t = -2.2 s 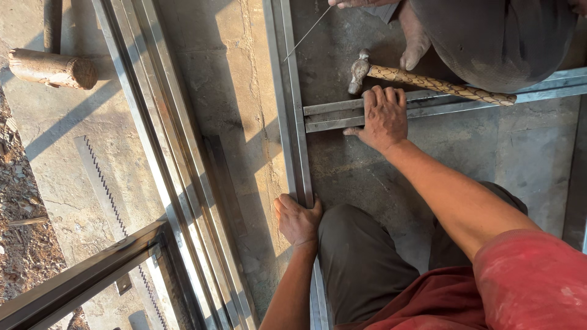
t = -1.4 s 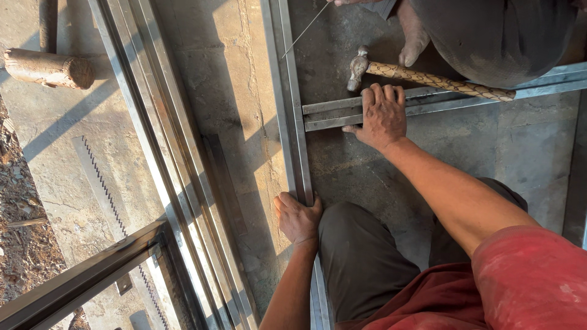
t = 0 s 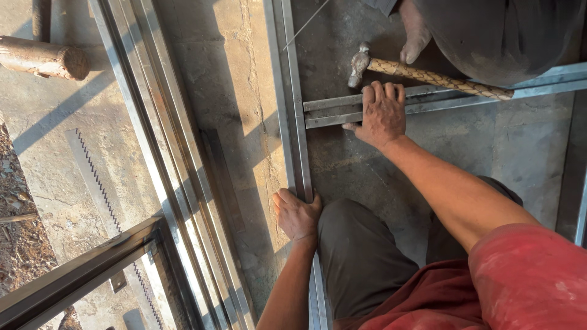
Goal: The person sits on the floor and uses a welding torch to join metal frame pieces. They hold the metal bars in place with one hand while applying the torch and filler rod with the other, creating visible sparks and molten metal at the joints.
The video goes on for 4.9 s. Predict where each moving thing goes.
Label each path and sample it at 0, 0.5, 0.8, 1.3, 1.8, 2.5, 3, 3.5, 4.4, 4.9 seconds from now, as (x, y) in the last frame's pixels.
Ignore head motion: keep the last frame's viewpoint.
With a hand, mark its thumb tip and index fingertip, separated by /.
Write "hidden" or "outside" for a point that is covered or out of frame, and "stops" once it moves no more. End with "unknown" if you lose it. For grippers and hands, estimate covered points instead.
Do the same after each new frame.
brass welding torch: hidden outside outside outside (287, 11) (303, 13) (317, 21) (318, 28) stops
thin filler rod: (307, 24) outside outside (365, 28) (401, 104) (389, 102) (397, 112) (398, 122) stops
left hand: (313, 195)/(291, 198) (311, 195)/(284, 196) (314, 198)/(289, 201) (323, 190)/(291, 192) (316, 192)/(290, 184) (319, 190)/(287, 182) (316, 188)/(285, 183) stops
right hand: (344, 131)/(368, 96) (341, 135)/(358, 99) (349, 138)/(356, 96) (354, 131)/(353, 90) (363, 117)/(354, 120) (376, 118)/(363, 114) (385, 129)/(371, 117) (372, 132)/(369, 116) (368, 136)/(367, 117) (368, 138)/(366, 118)

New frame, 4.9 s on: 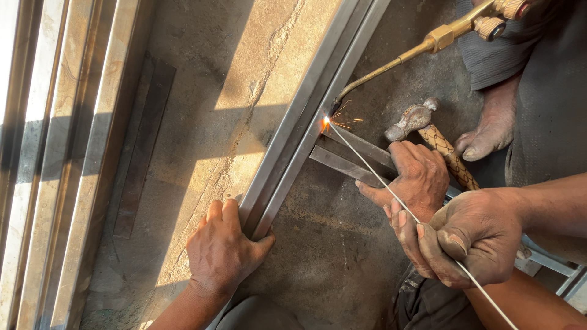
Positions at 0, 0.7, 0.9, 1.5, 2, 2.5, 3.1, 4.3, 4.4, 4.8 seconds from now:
brass welding torch: (441, 38) (441, 38) (440, 38) (441, 40) (443, 38) (393, 16) (443, 35) outside outside outside
thin filler rod: (420, 224) (422, 224) (421, 224) (416, 228) (416, 227) (419, 226) (422, 225) (468, 220) (474, 221) (436, 232)
left hand: (272, 239)/(235, 213) (271, 237)/(236, 212) (272, 238)/(236, 213) (272, 238)/(235, 210) (272, 238)/(235, 210) (272, 239)/(234, 208) (269, 236)/(233, 216) (253, 264)/(216, 252) stops
right hand: (400, 235)/(419, 208) (396, 229)/(417, 202) (393, 230)/(417, 202) (393, 232)/(413, 206) (391, 227)/(406, 204) (391, 228)/(413, 203) (380, 186)/(388, 170) (378, 192)/(396, 163) (375, 191)/(395, 161) (378, 196)/(398, 173)

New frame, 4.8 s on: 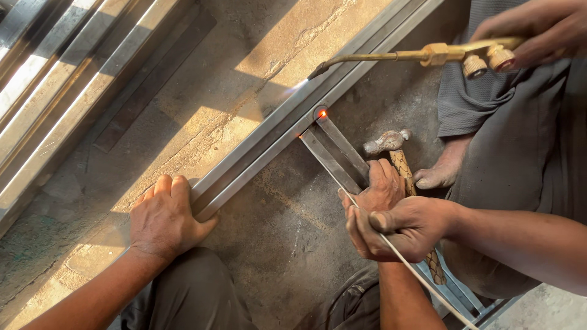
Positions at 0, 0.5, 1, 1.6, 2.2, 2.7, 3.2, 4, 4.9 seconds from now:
brass welding torch: (436, 54) (414, 89) (405, 96) (405, 97) (405, 97) (406, 96) (406, 96) (410, 96) (402, 95)
thin filler rod: (381, 234) (351, 228) (350, 229) (349, 231) (349, 236) (345, 237) (342, 237) (342, 238) (327, 237)
right hand: (343, 195)/(365, 179) (341, 189)/(363, 176) (325, 218)/(333, 209) (325, 215)/(332, 209) (331, 196)/(335, 194) (346, 179)/(360, 169) (344, 189)/(363, 175) (323, 216)/(334, 202) (336, 195)/(352, 192)

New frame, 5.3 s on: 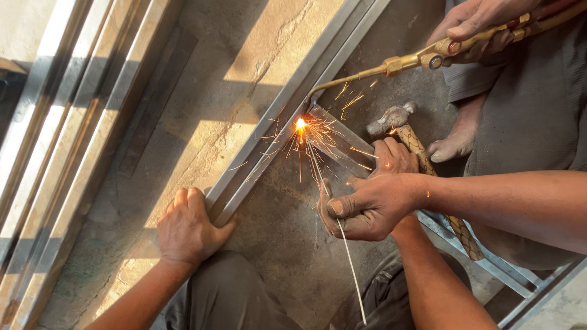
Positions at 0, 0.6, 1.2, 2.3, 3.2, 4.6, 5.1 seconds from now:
right hand: (330, 199)/(334, 195) (341, 193)/(354, 186) (346, 182)/(361, 173) (336, 197)/(344, 184) (339, 197)/(351, 184) (313, 182)/(318, 181) (316, 148)/(316, 150)

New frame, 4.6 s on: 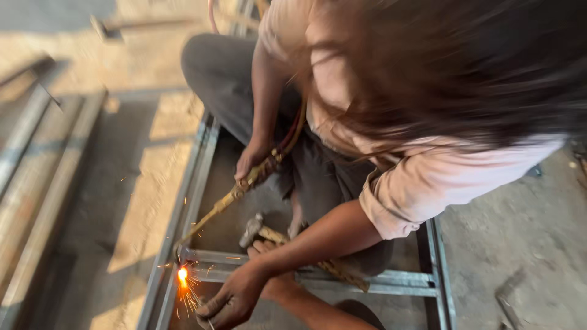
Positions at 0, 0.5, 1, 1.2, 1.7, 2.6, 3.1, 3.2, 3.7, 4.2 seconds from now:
brass welding torch: (225, 202) (229, 201) (239, 190) (228, 201) (215, 211) stops
thin filler rod: hidden hidden hidden (230, 292) (236, 299) (238, 305) (233, 306) stops
right hand: (206, 309)/(209, 305) (204, 280)/(204, 281) (214, 282)/(213, 285) (228, 278)/(223, 281) (213, 300)/(213, 302) (215, 309)/(215, 304) (218, 309)/(217, 303) (217, 309)/(218, 302) stops

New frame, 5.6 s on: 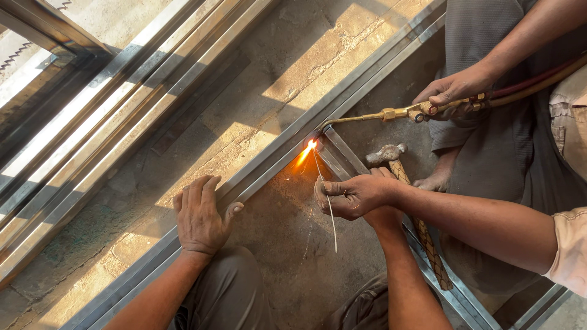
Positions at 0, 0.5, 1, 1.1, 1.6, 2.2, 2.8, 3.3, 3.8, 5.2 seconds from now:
brass welding torch: (391, 114) (390, 113) (391, 115) (391, 116) (391, 114) (390, 116) (390, 115) (390, 113) (403, 98) (414, 100)
thin filler rod: (328, 200) (327, 198) (326, 197) (326, 197) (325, 197) (325, 197) (325, 195) (325, 194) (341, 199) (331, 172)
right hand: (324, 188)/(327, 185) (323, 187)/(328, 183) (325, 186)/(326, 183) (326, 185)/(327, 183) (330, 187)/(329, 184) (331, 187)/(326, 184) (331, 185)/(328, 181) (330, 183)/(327, 178) (340, 182)/(336, 176) (339, 178)/(338, 170)

